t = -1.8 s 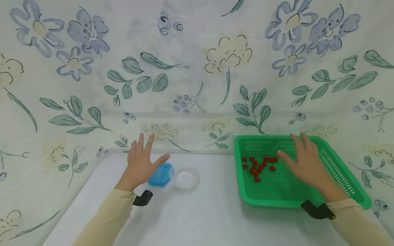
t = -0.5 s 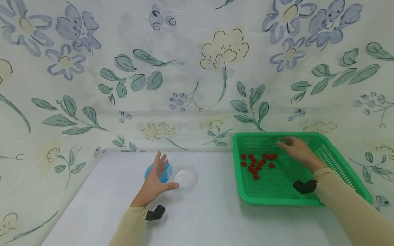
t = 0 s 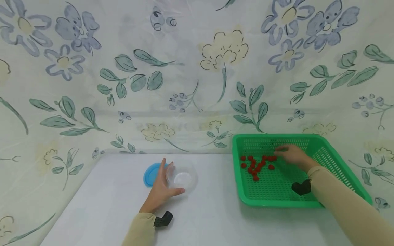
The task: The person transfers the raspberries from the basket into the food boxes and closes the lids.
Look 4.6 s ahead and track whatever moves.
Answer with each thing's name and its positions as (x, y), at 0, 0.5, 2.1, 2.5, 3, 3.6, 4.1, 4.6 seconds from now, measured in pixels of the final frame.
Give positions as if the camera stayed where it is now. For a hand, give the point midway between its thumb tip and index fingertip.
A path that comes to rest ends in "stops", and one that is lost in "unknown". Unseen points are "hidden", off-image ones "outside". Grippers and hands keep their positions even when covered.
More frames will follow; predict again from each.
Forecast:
red raspberry: (275, 158) (275, 158) hidden (269, 150) (260, 147) (240, 156) (221, 160) (207, 165)
left hand: (166, 172) (165, 173) (172, 177) unknown
right hand: (264, 152) (263, 156) (265, 158) (258, 151) (249, 149) (228, 158) (210, 163) (196, 167)

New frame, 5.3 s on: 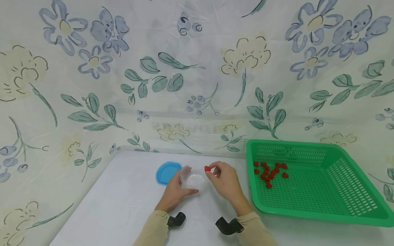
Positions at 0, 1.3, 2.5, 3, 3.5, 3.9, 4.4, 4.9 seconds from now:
red raspberry: (207, 169) (202, 174) (200, 185) stops
right hand: (198, 170) (193, 174) (201, 164) (223, 155) (243, 148) (259, 143) (271, 144) (275, 152)

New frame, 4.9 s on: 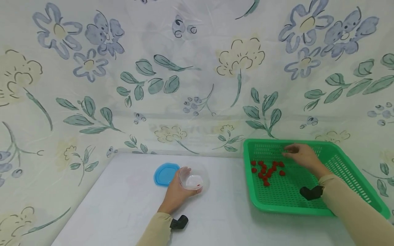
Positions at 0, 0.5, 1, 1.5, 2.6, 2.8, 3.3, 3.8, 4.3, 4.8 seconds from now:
red raspberry: (281, 164) (281, 164) (281, 164) hidden (278, 155) (277, 152) (274, 148) (266, 152) (254, 160) (237, 164)
right hand: (271, 150) (272, 158) (271, 163) (270, 166) (268, 156) (266, 153) (263, 149) (253, 153) (243, 161) (227, 166)

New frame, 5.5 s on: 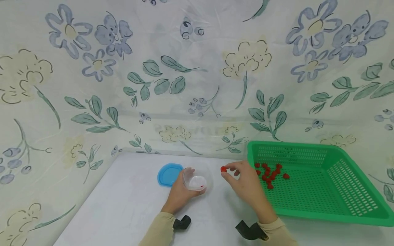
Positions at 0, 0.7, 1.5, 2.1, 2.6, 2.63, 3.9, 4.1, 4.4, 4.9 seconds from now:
red raspberry: (223, 169) (213, 170) (204, 176) (205, 178) stops
right hand: (212, 170) (203, 172) (194, 177) (194, 177) (195, 174) (195, 174) (225, 159) (233, 154) (245, 148) (264, 142)

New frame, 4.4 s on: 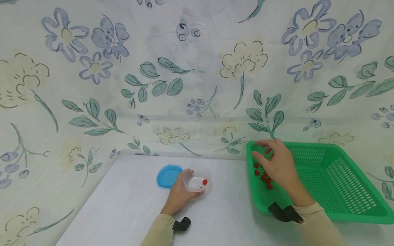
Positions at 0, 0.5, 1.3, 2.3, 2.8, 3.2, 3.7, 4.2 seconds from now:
red raspberry: (285, 176) (285, 176) (285, 176) (285, 176) (284, 175) (283, 174) (279, 167) (273, 165)
right hand: (243, 148) (262, 142) (272, 150) (273, 171) (274, 174) (272, 174) (267, 169) (260, 166)

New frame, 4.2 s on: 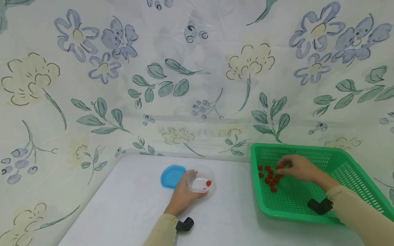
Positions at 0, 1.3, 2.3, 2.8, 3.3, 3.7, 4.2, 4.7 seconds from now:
red raspberry: (278, 167) (244, 173) (216, 178) (210, 178) (205, 181) (203, 182) (197, 182) (197, 182)
right hand: (265, 169) (231, 173) (205, 179) (198, 179) (194, 181) stops

